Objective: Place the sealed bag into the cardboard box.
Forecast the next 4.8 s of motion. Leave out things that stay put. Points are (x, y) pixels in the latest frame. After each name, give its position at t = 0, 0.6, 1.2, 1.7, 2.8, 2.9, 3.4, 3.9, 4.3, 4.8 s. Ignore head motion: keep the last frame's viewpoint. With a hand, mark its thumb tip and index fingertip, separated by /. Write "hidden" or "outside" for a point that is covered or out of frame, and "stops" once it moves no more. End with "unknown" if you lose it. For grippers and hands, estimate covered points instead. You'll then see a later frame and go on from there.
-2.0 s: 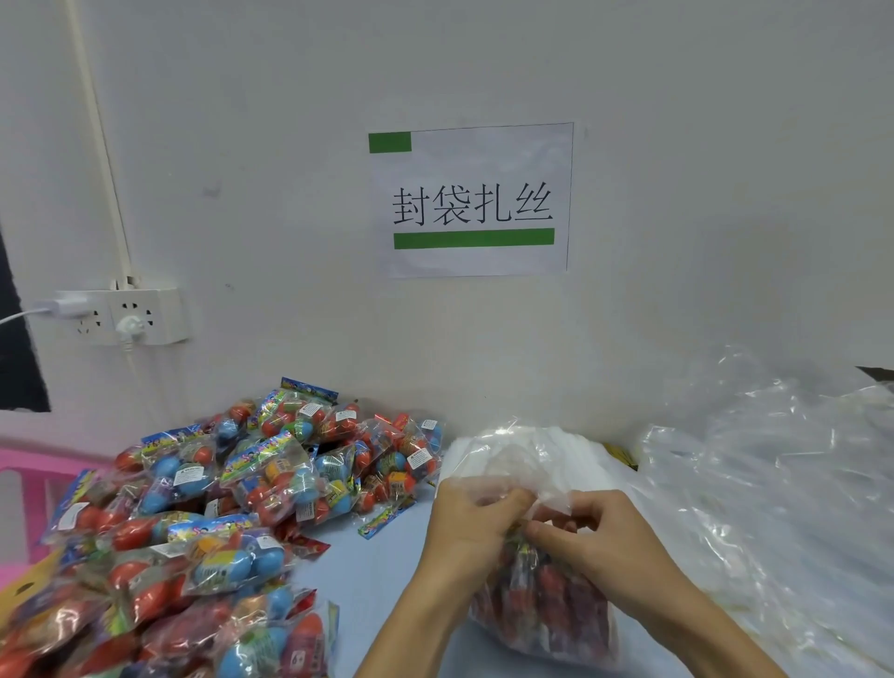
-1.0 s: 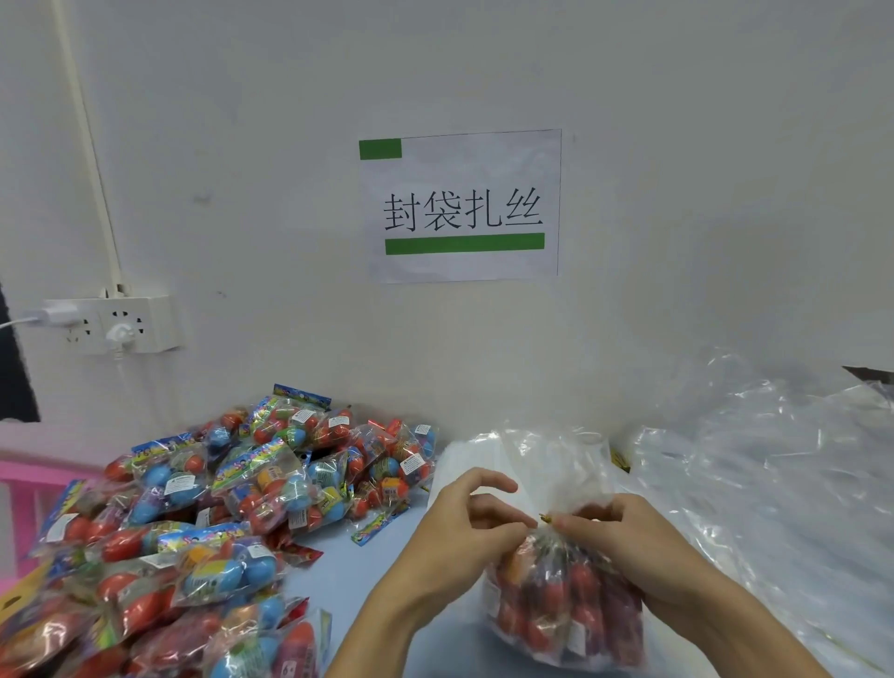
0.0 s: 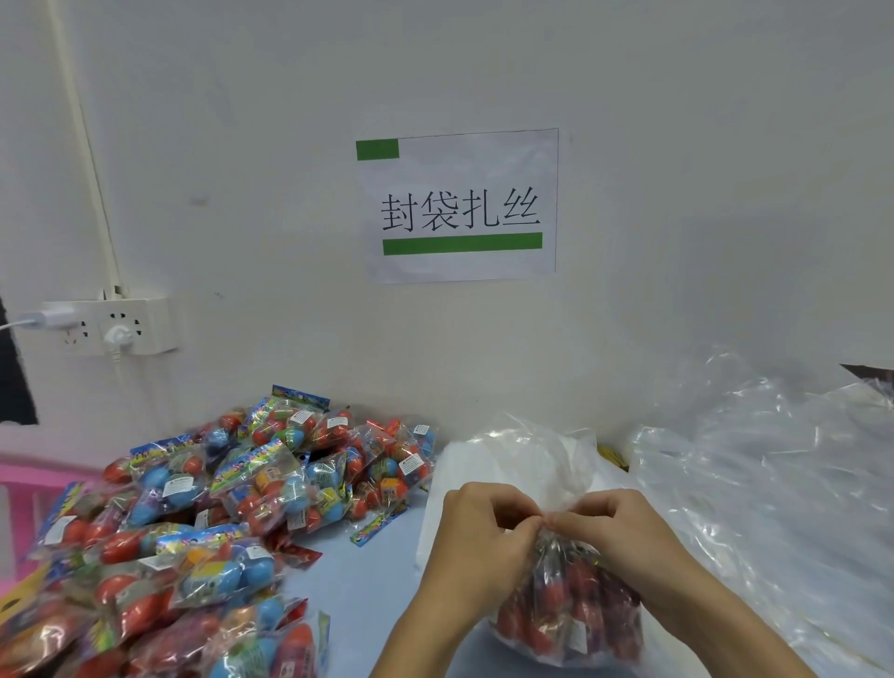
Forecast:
clear bag filled with toy egg packets: (566, 580) (570, 584) (551, 579) (532, 579) (553, 564) (553, 567) (542, 573) (548, 570) (575, 570) (575, 538)
left hand: (542, 510)/(550, 511) (548, 512)/(552, 519) (533, 497)/(541, 501) (527, 492)/(510, 495) (530, 516)/(536, 509) (537, 500)/(534, 496) (515, 506)/(533, 514) (529, 498)/(538, 505) (572, 500)/(567, 505) (564, 493)/(513, 470)
right hand: (537, 515)/(536, 535) (543, 516)/(542, 538) (527, 494)/(530, 527) (518, 505)/(517, 484) (542, 492)/(532, 484) (541, 497)/(533, 494) (530, 498)/(531, 501) (538, 497)/(539, 503) (561, 488)/(561, 490) (586, 478)/(585, 475)

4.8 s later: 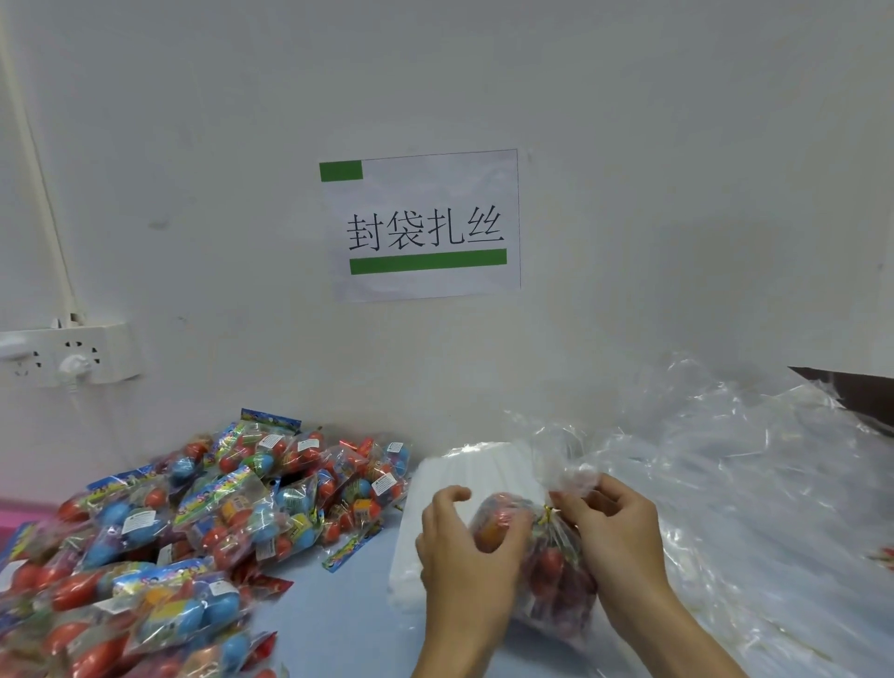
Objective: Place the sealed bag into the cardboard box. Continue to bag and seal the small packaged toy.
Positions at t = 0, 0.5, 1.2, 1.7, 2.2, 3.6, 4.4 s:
clear bag filled with toy egg packets: (542, 552) (529, 538) (574, 472) hidden hidden hidden hidden
clear plastic bag: hidden hidden hidden hidden (571, 582) (506, 517) (460, 540)
left hand: (529, 508)/(481, 487) (529, 506)/(445, 477) (451, 480)/(474, 487) (489, 508)/(516, 519) (497, 547)/(523, 554) (483, 523)/(472, 537) (436, 519)/(429, 486)
right hand: (552, 491)/(550, 488) (555, 485)/(556, 489) (587, 445)/(599, 463) (764, 386)/(746, 363) (668, 549)/(703, 511) (586, 499)/(570, 484) (490, 502)/(475, 516)

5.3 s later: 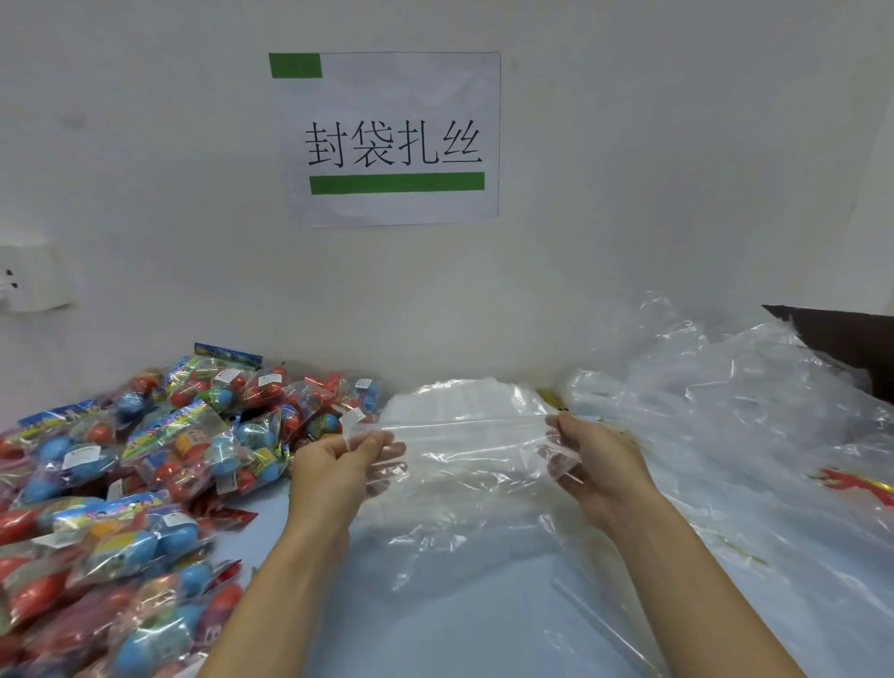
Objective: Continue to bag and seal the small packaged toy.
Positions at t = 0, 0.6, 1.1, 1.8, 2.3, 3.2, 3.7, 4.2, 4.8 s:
clear plastic bag: (461, 468) (463, 461) (462, 463) (456, 445) (522, 426) (432, 428) (454, 438) (450, 436) (456, 446)
left hand: (377, 434)/(389, 436) (360, 426)/(377, 417) (342, 421)/(358, 420) (327, 421)/(331, 418) (424, 416)/(430, 417) (406, 414)/(425, 415) (459, 433)/(477, 439) (400, 428)/(413, 411) (407, 453)/(400, 409)
right hand: (550, 424)/(542, 421) (556, 403)/(555, 411) (559, 431)/(561, 422) (565, 399)/(565, 427) (592, 359)/(616, 380) (446, 443)/(446, 446) (461, 442)/(458, 448) (491, 419)/(513, 398) (515, 441)/(503, 407)

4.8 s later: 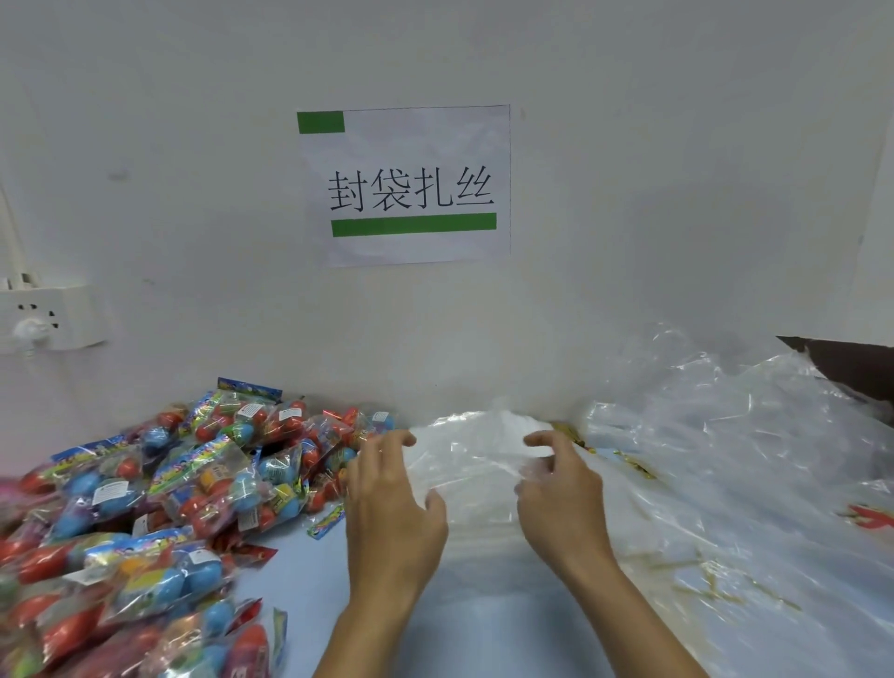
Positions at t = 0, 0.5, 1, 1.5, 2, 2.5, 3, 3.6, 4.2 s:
clear plastic bag: (475, 482) (477, 497) (476, 507) (475, 529) (483, 534) (490, 573) (483, 590) stops
toy egg packet with red header: hidden hidden hidden hidden (362, 462) (362, 462) (361, 457) (414, 413) (489, 471)
left hand: (427, 489)/(419, 445) (413, 498)/(405, 429) (427, 504)/(416, 426) (427, 496)/(405, 431) (415, 496)/(428, 483) (475, 531)/(465, 463) (374, 466)/(369, 415) (385, 432)/(386, 414) (339, 509)/(335, 469)
right hand: (533, 477)/(521, 442) (544, 478)/(527, 451) (526, 486)/(503, 454) (522, 483)/(512, 441) (547, 500)/(520, 451) (490, 509)/(467, 493) (514, 464)/(481, 438) (501, 444)/(481, 456) (483, 459)/(509, 455)

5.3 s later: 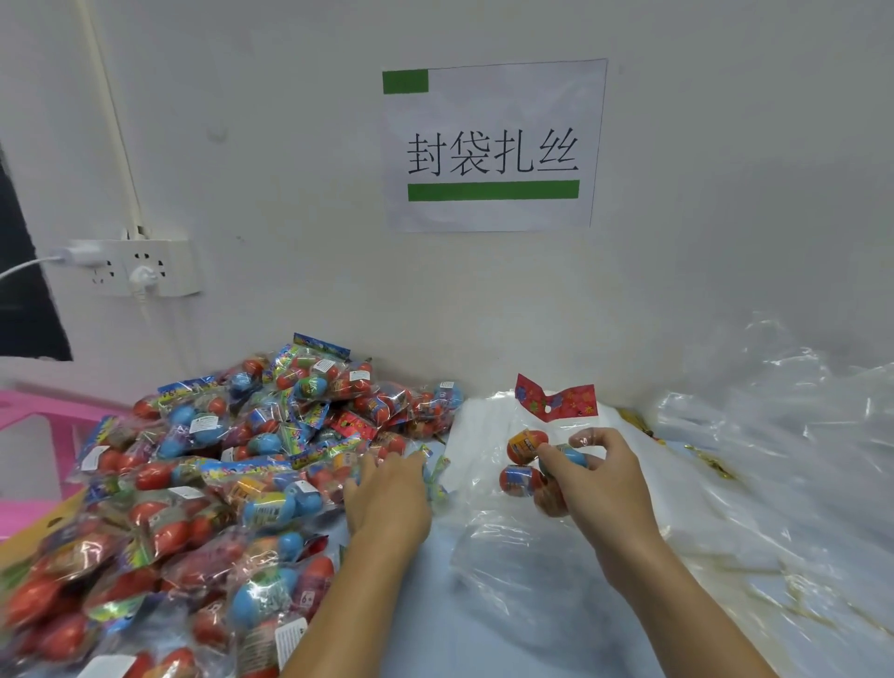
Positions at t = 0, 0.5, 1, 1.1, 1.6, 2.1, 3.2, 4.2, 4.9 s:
toy egg packet with red header: (548, 450) (582, 428) (602, 423) (605, 419) (579, 414) (507, 423) (546, 453) (565, 455) (559, 449)
toy egg packet with blue-green header: (398, 468) (497, 392) (562, 422) (561, 418) (514, 395) (499, 405) (535, 431) (546, 436) (535, 429)
left hand: (404, 496)/(419, 460) (529, 401)/(511, 386) (539, 406)/(506, 363) (540, 404)/(485, 382) (550, 402)/(499, 384) (514, 397)/(462, 386) (543, 429)/(509, 398) (544, 407)/(533, 411) (479, 378)/(522, 394)
right hand: (541, 435)/(566, 433) (555, 424)/(584, 427) (567, 404)/(559, 398) (572, 400)/(562, 392) (554, 405)/(588, 373) (572, 425)/(586, 413) (581, 402)/(611, 387) (539, 426)/(525, 417) (521, 419)/(522, 408)

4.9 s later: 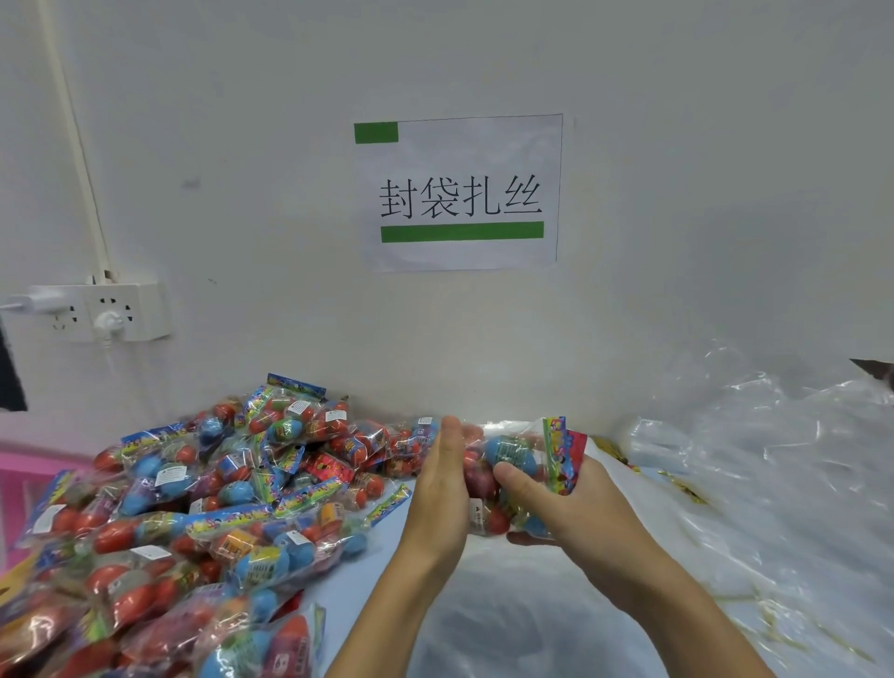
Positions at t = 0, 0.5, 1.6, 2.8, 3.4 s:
clear plastic bag: (517, 612) (519, 593) (485, 430) (499, 402) (535, 395)
toy egg packet with red header: (534, 489) (621, 467) (585, 476) (571, 472) (591, 468)
toy egg packet with blue-green header: (510, 468) (597, 443) (569, 458) (560, 452) (568, 444)
left hand: (453, 420)/(497, 432) (509, 571)/(509, 540) (532, 479)/(519, 495) (519, 446)/(526, 440) (480, 431)/(457, 445)
right hand: (496, 459)/(497, 448) (585, 425)/(581, 430) (545, 445)/(544, 457) (531, 442)/(530, 438) (576, 431)/(565, 431)

